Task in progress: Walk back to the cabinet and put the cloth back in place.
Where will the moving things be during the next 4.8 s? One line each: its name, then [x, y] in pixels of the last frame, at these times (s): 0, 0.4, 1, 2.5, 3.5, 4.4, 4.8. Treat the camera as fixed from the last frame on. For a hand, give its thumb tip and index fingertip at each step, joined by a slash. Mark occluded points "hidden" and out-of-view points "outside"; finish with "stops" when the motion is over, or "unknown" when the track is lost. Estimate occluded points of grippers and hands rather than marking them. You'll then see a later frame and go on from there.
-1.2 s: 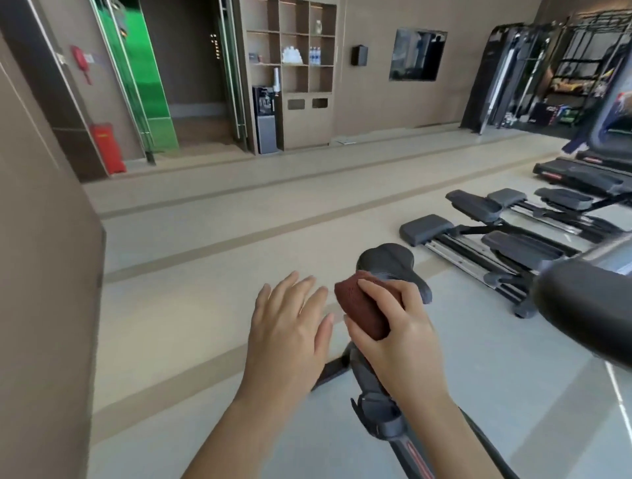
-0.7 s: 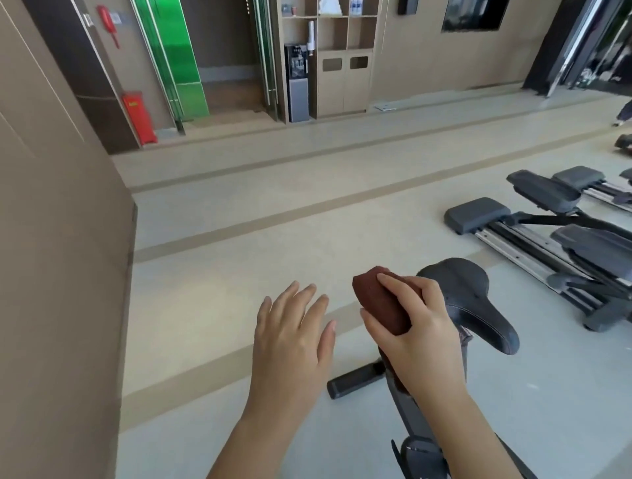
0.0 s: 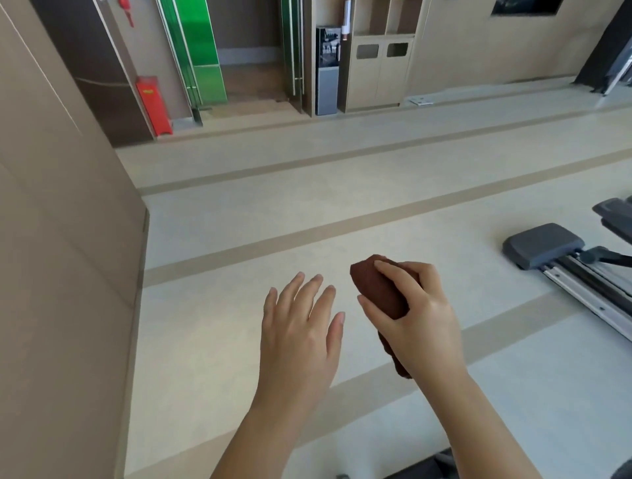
dark brown cloth: [381, 291] [401, 177] [381, 108] [377, 44] [378, 27] [355, 17] [354, 9]
left hand: [336, 312]/[328, 294] [369, 183]/[363, 178] [362, 109]/[359, 112] [368, 47]/[367, 47] [371, 28]/[369, 29] [350, 20]/[349, 19] [350, 11]/[349, 10]
right hand: [361, 299]/[374, 262] [390, 178]/[399, 158] [373, 109]/[379, 97] [373, 44]/[376, 38] [375, 28]/[377, 23] [353, 17]/[354, 13] [352, 9]/[354, 5]

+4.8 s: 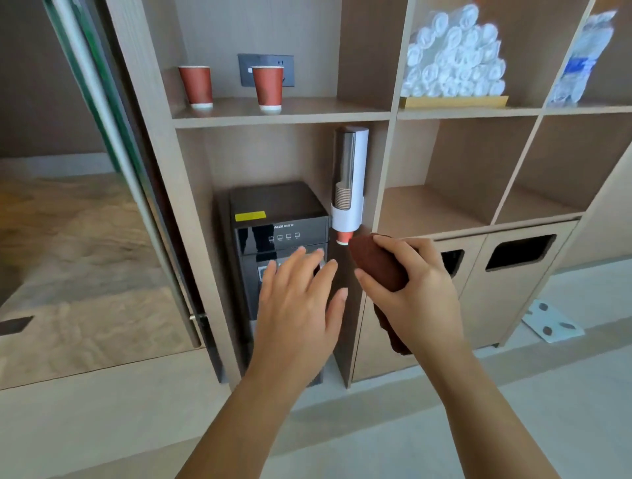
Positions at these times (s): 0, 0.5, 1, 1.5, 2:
dark brown cloth: [380, 266] [359, 154] [354, 86] [345, 95] [347, 90]
left hand: [338, 290]/[329, 268] [327, 165]/[321, 153] [325, 110]/[322, 97] [333, 94]/[321, 88] [333, 95]/[321, 89]
right hand: [359, 270]/[373, 234] [345, 156]/[356, 133] [341, 87]/[352, 68] [335, 92]/[342, 83] [341, 102]/[337, 94]

